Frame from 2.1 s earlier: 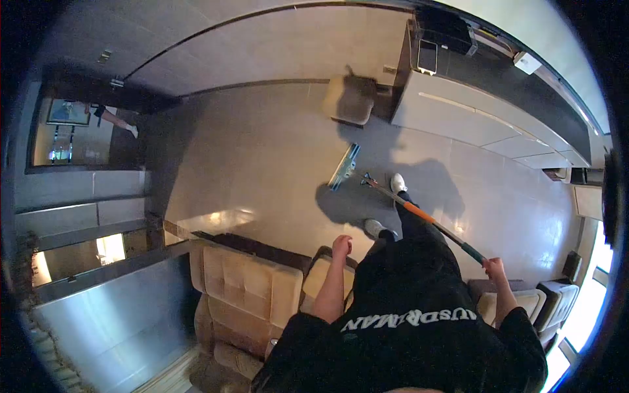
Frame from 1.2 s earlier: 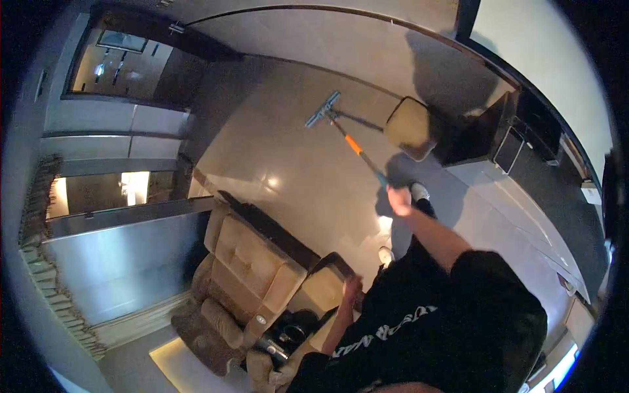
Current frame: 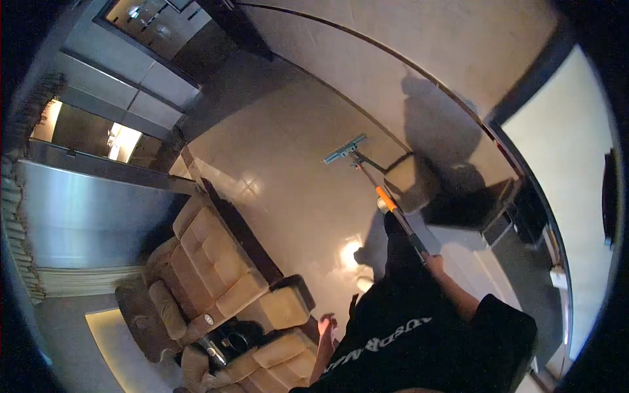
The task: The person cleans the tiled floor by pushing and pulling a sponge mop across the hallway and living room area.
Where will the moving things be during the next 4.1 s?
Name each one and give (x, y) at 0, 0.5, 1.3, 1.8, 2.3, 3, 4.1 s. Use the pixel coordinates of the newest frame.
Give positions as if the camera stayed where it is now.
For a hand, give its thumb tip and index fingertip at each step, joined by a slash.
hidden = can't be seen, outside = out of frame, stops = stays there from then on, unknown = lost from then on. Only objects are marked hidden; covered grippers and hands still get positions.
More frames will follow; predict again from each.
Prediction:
sponge mop with orange and teal handle: (386, 198) (347, 103) (346, 105) (372, 201) (384, 252) (288, 143) (360, 267)
left hand: (330, 315)/(333, 314) (337, 246)/(342, 247) (360, 275)/(362, 279) (328, 316)/(331, 318) (327, 322)/(328, 326) (325, 331)/(329, 333) (344, 367)/(346, 369)
right hand: (424, 252)/(426, 258) (385, 139)/(388, 145) (373, 147)/(376, 153) (411, 266)/(413, 266) (433, 314)/(436, 312) (325, 177)/(327, 178) (425, 310)/(430, 311)

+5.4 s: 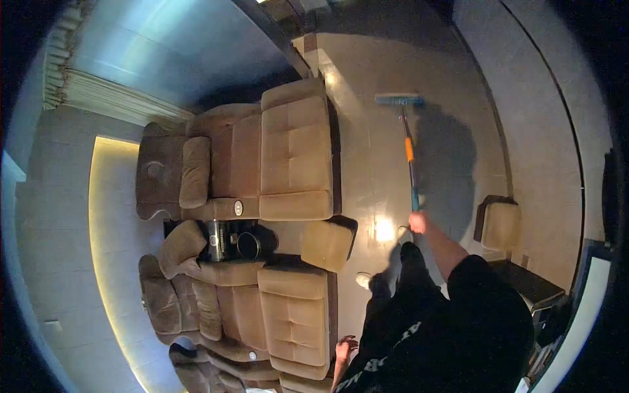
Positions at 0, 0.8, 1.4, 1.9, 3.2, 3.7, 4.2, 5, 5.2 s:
sponge mop with orange and teal handle: (409, 149) (389, 222) (350, 96) (365, 106) (346, 44) (362, 64) (375, 145) (378, 278) (386, 314)
left hand: (349, 339)/(354, 337) (305, 324)/(308, 325) (291, 291)/(295, 293) (300, 290)/(303, 290) (311, 215)/(314, 217) (319, 231)/(322, 234) (307, 253)/(308, 254) (319, 324)/(321, 325) (323, 343)/(324, 345)
right hand: (405, 217)/(406, 218) (399, 297)/(403, 300) (354, 140)/(358, 142) (380, 157)/(381, 161) (356, 67)/(357, 68) (370, 103)/(371, 108) (386, 206)/(388, 212) (381, 324)/(383, 327) (390, 355)/(391, 358)

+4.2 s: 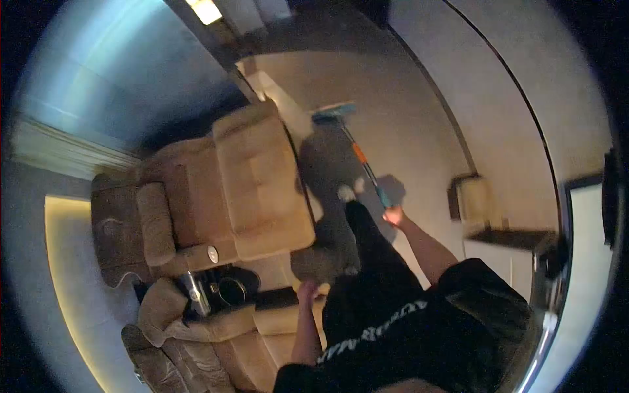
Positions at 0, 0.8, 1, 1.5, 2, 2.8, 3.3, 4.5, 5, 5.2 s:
sponge mop with orange and teal handle: (359, 153) (403, 285) (416, 315) (429, 362) (430, 342) (399, 297) (417, 341) (381, 307) (403, 339) (391, 323)
left hand: (312, 284)/(313, 285) (346, 349)/(348, 350) (357, 365)/(359, 367) (369, 382)/(370, 382) (370, 378)/(369, 377) (340, 366)/(341, 367) (371, 371)/(369, 370) (350, 376)/(352, 377) (366, 371)/(368, 371) (359, 360)/(361, 361)
right hand: (385, 212)/(388, 218) (416, 325)/(418, 328) (429, 349)/(431, 351) outside (440, 384)/(442, 382) (416, 351)/(418, 351) (435, 382)/(436, 379) (395, 352)/(396, 351) (416, 385)/(419, 379) (405, 376)/(408, 372)

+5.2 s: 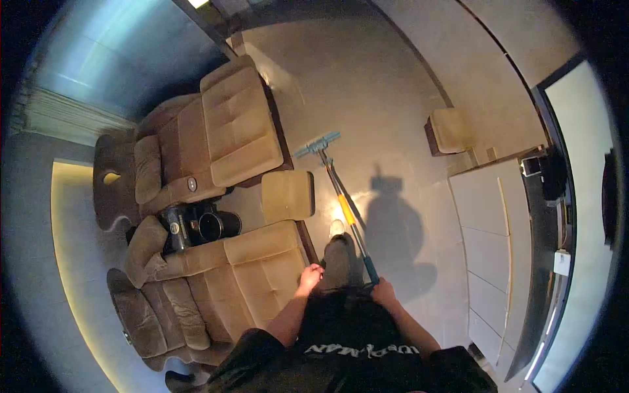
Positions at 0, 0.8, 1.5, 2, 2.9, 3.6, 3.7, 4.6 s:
sponge mop with orange and teal handle: (346, 208) (370, 204) (362, 199) (385, 175) (381, 138) (375, 112) (384, 101) (362, 68)
left hand: (320, 270)/(321, 271) (342, 302)/(344, 302) (290, 278)/(291, 282) (284, 227)/(285, 228) (284, 217)/(284, 214) (304, 167)/(307, 168) (319, 157)/(322, 158) (338, 85)/(339, 90)
right hand: (375, 289)/(379, 284) (413, 270)/(410, 262) (410, 271)/(417, 273) (452, 220)/(456, 216) (465, 154)/(466, 152) (460, 106)/(464, 105) (461, 89)/(463, 89) (420, 31)/(421, 29)

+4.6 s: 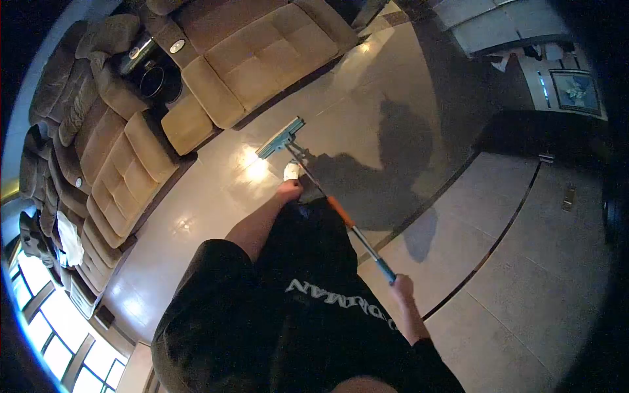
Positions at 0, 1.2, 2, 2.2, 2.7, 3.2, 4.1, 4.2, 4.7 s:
sponge mop with orange and teal handle: (339, 210) (337, 172) (308, 180) (303, 184) (318, 203) (332, 226) (259, 222) (257, 226) (255, 270)
left hand: (303, 190)/(302, 190) (349, 183)/(349, 186) (329, 190)/(326, 192) (322, 193)/(320, 195) (333, 213)/(334, 214) (341, 232)/(343, 234) (265, 211)/(263, 212) (261, 211)/(260, 212) (261, 255)/(258, 252)
right hand: (392, 282)/(396, 282) (398, 257)/(398, 257) (388, 261)/(387, 260) (386, 261)/(384, 259) (395, 281)/(396, 280) (400, 305)/(400, 304) (301, 306)/(299, 309) (295, 306)/(294, 307) (263, 343)/(262, 344)

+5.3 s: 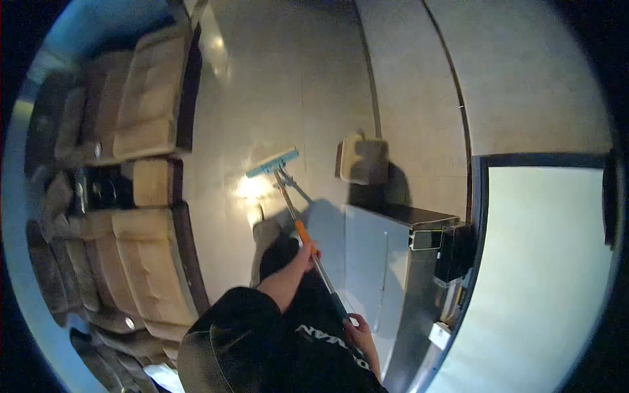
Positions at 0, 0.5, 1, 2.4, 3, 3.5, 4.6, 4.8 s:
sponge mop with orange and teal handle: (304, 235) (278, 242) (276, 283) (275, 172) (267, 194) (274, 204) (278, 133) (268, 194)
left hand: (315, 240)/(314, 243) (287, 254)/(283, 258) (283, 328)/(282, 327) (257, 237)/(255, 237) (249, 251)/(251, 253) (257, 279)/(254, 275) (253, 201)/(249, 201) (236, 266)/(234, 266)
right hand: (347, 321)/(346, 320) (286, 338)/(296, 333) (310, 385)/(313, 380) outside unknown

